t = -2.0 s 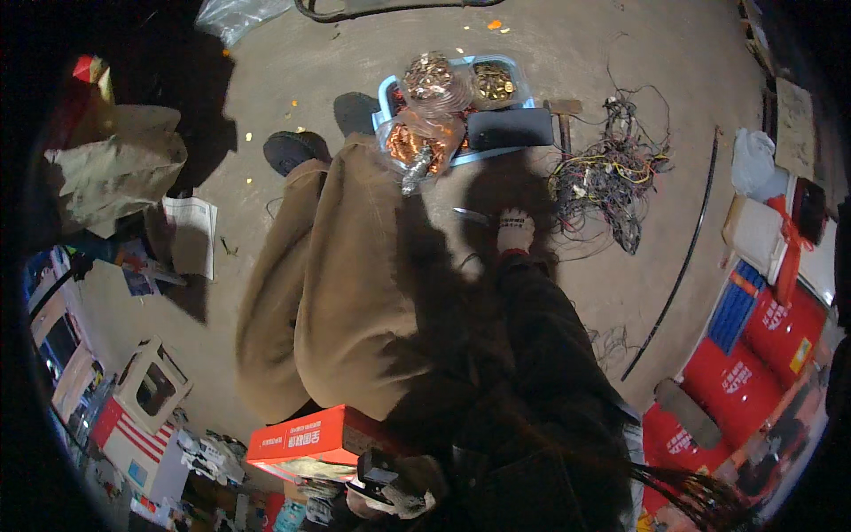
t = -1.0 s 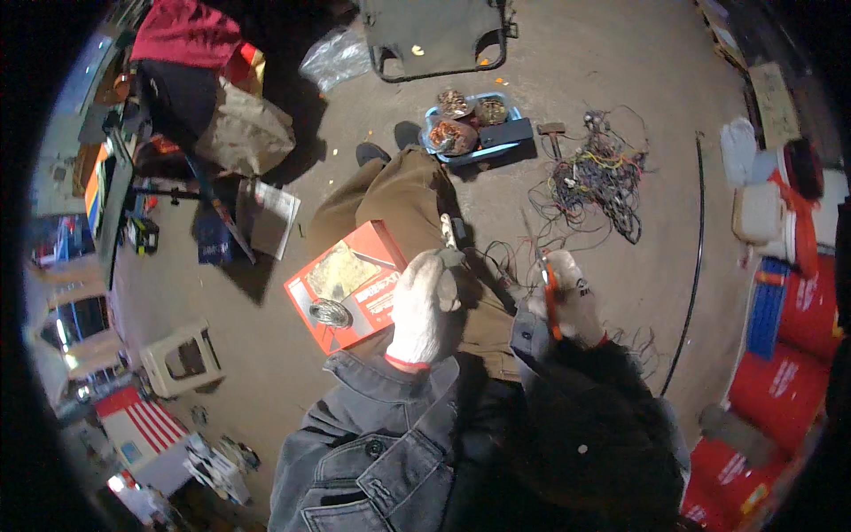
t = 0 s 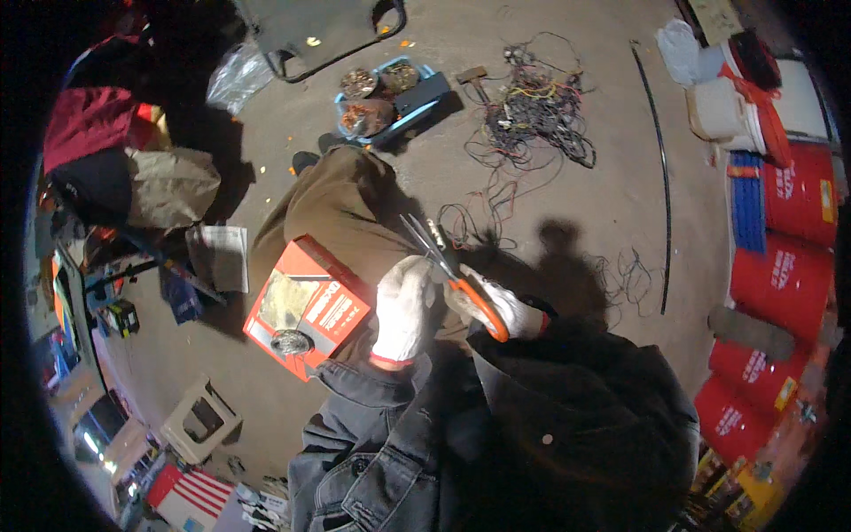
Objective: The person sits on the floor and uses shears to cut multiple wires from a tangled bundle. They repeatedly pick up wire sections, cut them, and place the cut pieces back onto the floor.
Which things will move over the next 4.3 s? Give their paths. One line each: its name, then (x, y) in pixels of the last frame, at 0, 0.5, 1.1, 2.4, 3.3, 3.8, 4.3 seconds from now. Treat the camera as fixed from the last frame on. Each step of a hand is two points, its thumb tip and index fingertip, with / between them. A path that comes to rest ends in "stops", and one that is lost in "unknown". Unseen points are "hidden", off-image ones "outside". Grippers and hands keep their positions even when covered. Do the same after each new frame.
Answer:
orange-handled shears: (449, 274) (589, 294) (612, 264) (506, 256) (492, 249) (389, 274) (473, 188)
black cable with red and black inner wires: (465, 226) (523, 241) (540, 280) (435, 318) (432, 314) (392, 314) (352, 266)
left hand: (425, 268)/(434, 267) (571, 294)/(568, 277) (525, 295)/(526, 306) (424, 332)/(428, 310) (421, 324)/(425, 306) (278, 299)/(288, 303) (145, 327)/(176, 358)
right hand: (472, 292)/(455, 282) (568, 306)/(553, 297) (561, 289)/(577, 259) (447, 322)/(436, 302) (439, 311)/(428, 294) (408, 310)/(401, 284) (468, 230)/(496, 193)

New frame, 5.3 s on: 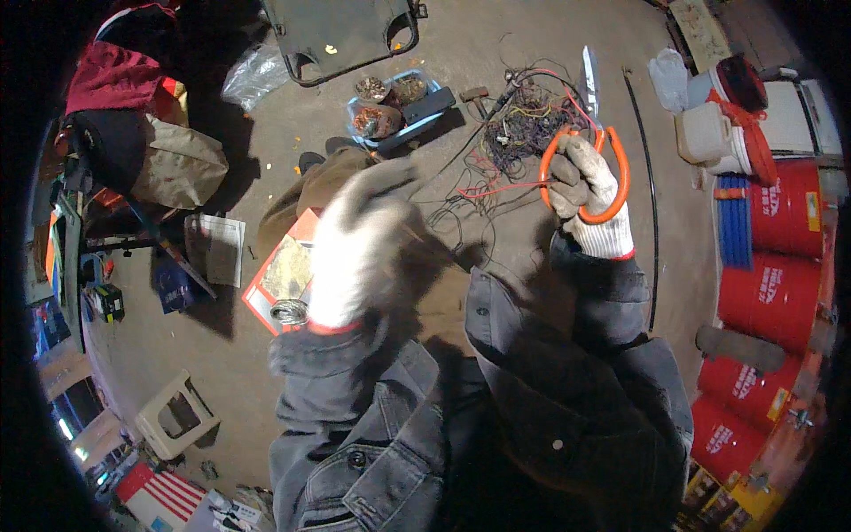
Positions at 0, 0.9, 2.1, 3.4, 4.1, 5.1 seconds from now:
orange-handled shears: (590, 138) (589, 128) (583, 152) (647, 150) (628, 148) (703, 177)
black cable with red and black inner wires: (465, 149) (500, 165) (501, 155) (416, 130) (528, 239) (476, 141)
left hand: (392, 208)/(387, 170) (474, 243)/(471, 231) (454, 185)/(420, 113) (207, 160)/(217, 140) (470, 225)/(474, 208) (346, 155)/(343, 143)
right hand: (575, 144)/(565, 147) (555, 167)/(546, 145) (580, 225)/(552, 171) (632, 155)/(623, 150) (623, 183)/(600, 170) (692, 165)/(693, 175)

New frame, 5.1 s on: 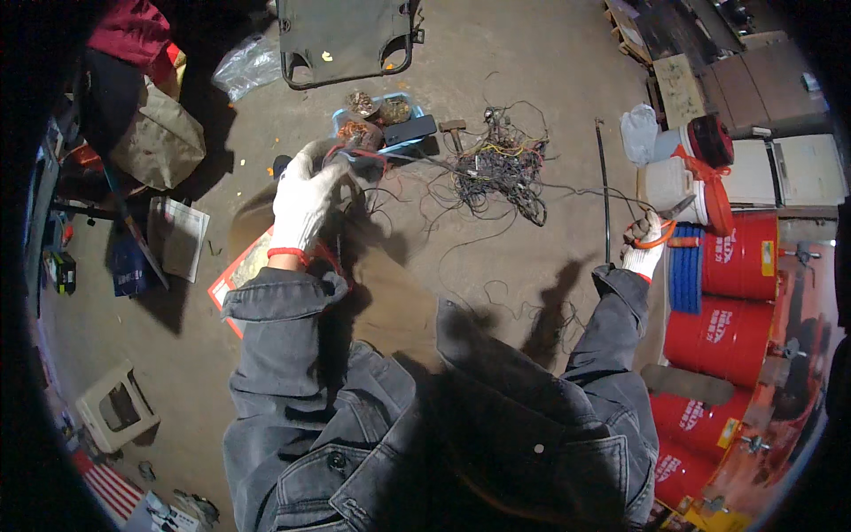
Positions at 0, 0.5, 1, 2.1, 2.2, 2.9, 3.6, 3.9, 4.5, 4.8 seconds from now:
orange-handled shears: (661, 223) (696, 219) (689, 234) (526, 182) (489, 185) (527, 204) (584, 202) (582, 197) (520, 240) (538, 225)
black cable with red and black inner wires: (459, 170) (482, 145) (271, 167) (459, 215) (445, 216) (420, 185) (479, 149) (497, 203) (444, 213) (455, 212)
left hand: (340, 162)/(336, 150) (299, 134)/(298, 119) (140, 179)/(143, 172) (474, 262)/(472, 238) (456, 273)/(464, 251) (294, 158)/(317, 157) (361, 178)/(372, 170) (444, 237)/(446, 236) (443, 180)/(456, 186) (465, 234)/(461, 220)
right hand: (651, 213)/(651, 221) (676, 211)/(684, 209) (672, 231)/(668, 239) (499, 192)/(512, 188) (464, 200)/(488, 191) (516, 215)/(536, 211) (586, 206)/(573, 202) (583, 210)/(566, 198) (511, 258)/(501, 255) (502, 254)/(497, 239)

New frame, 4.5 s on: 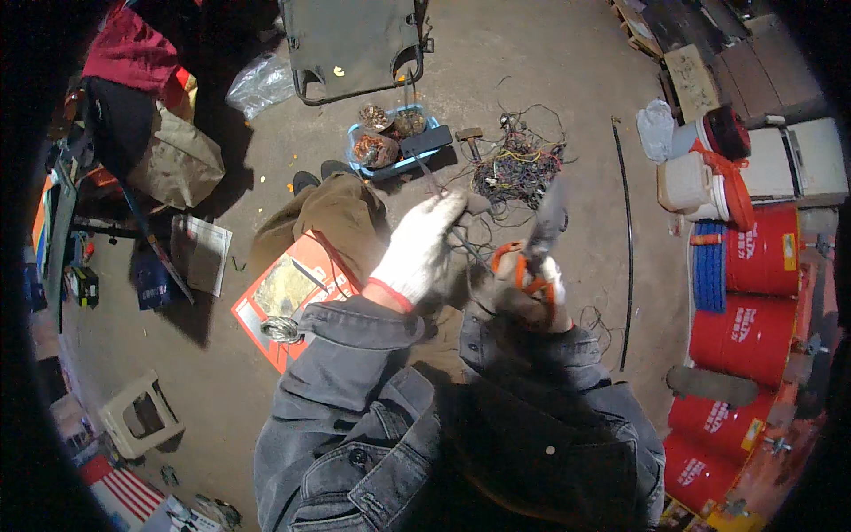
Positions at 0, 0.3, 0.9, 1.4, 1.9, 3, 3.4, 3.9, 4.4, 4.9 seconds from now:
orange-handled shears: (536, 253) (555, 236) (418, 203) (514, 208) (638, 252) (495, 246) (559, 215) (683, 266) (682, 248) (507, 244)
black cable with red and black inner wires: (459, 229) (471, 226) (405, 216) (425, 215) (455, 215) (457, 248) (494, 266) (450, 198) (457, 209) (468, 246)
left hand: (457, 197)/(470, 201) (480, 250)/(478, 234) (434, 233)/(449, 221) (445, 211)/(449, 182) (364, 172)/(374, 180) (451, 210)/(453, 209) (487, 299)/(502, 289) (353, 183)/(369, 207) (403, 191)/(397, 183) (470, 236)/(477, 207)
right hand: (527, 271)/(518, 268) (520, 266)/(514, 251) (431, 260)/(449, 208) (501, 229)/(496, 219) (624, 241)/(628, 233) (479, 277)/(486, 255) (542, 242)/(544, 227) (690, 261)/(688, 260) (675, 242)/(677, 239) (504, 274)/(497, 263)

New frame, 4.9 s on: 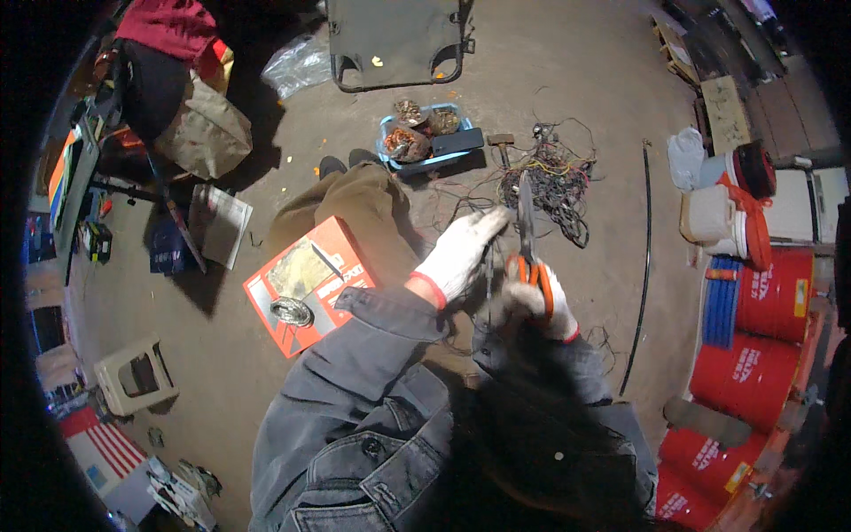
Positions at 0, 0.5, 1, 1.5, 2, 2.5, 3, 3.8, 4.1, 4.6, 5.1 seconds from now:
orange-handled shears: (528, 255) (577, 309) (595, 288) (553, 223) (494, 271) (484, 276) (416, 287) (526, 250) (533, 254) (460, 232) (478, 224)
black cable with red and black inner wires: (489, 253) (453, 232) (439, 223) (479, 217) (464, 215) (456, 216) (460, 238) (423, 231) (406, 238) (404, 303) (392, 298)
left hand: (492, 243)/(503, 214) (389, 164)/(415, 166) (416, 187)/(431, 181) (452, 251)/(459, 228) (467, 271)/(469, 244) (466, 271)/(467, 240) (443, 278)/(447, 248) (299, 237)/(321, 234) (237, 247)/(267, 254) (232, 323)/(275, 380) (199, 345)/(253, 405)
right hand: (521, 285)/(515, 272) (563, 316)/(565, 318) (585, 289)/(593, 297) (506, 266)/(506, 237) (436, 294)/(420, 274) (433, 312)/(428, 287) (414, 302)/(415, 272) (498, 259)/(509, 252) (506, 261)/(507, 260) (432, 242)/(432, 241) (465, 219)/(458, 233)

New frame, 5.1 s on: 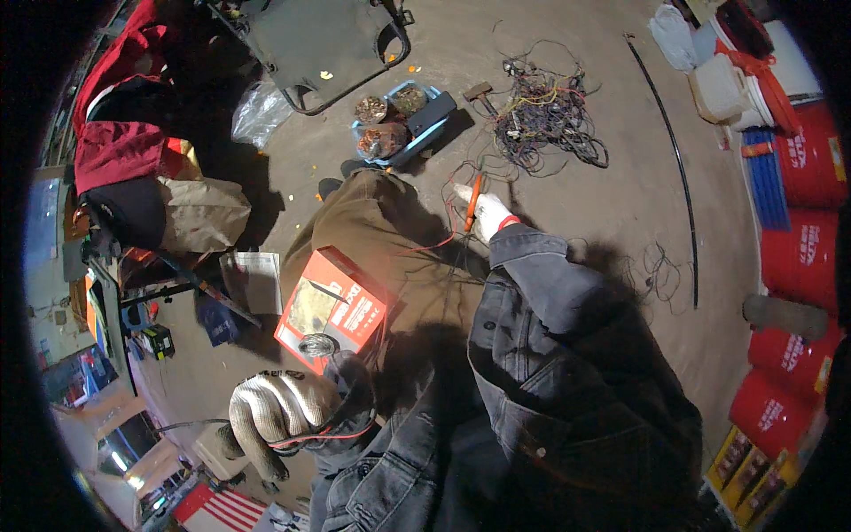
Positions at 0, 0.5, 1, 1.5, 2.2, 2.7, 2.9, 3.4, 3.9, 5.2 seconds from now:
orange-handled shears: (476, 189) (491, 177) (530, 138) (533, 197) (589, 190) (586, 195) (585, 194) (619, 178) (527, 187) (466, 183)
black cable with red and black inner wires: (392, 306) (391, 297) (488, 239) (455, 200) (459, 197) (471, 213) (470, 216) (393, 252) (397, 255) (380, 247)
left hand: (213, 415)/(271, 447) (214, 409)/(263, 440) (393, 212)/(422, 206) (391, 174)/(415, 155) (351, 195)/(371, 174) (396, 228)/(396, 204) (394, 233)/(391, 206) (382, 265)/(378, 210) (394, 263)/(387, 223) (401, 285)/(390, 257)
right hand: (460, 189)/(461, 205) (472, 175)/(470, 176) (522, 170)/(516, 173) (525, 254)/(520, 235) (581, 216)/(588, 207) (577, 216)/(584, 209) (575, 215)/(581, 209) (591, 181)/(604, 187) (460, 258)/(446, 224) (436, 266)/(418, 247)

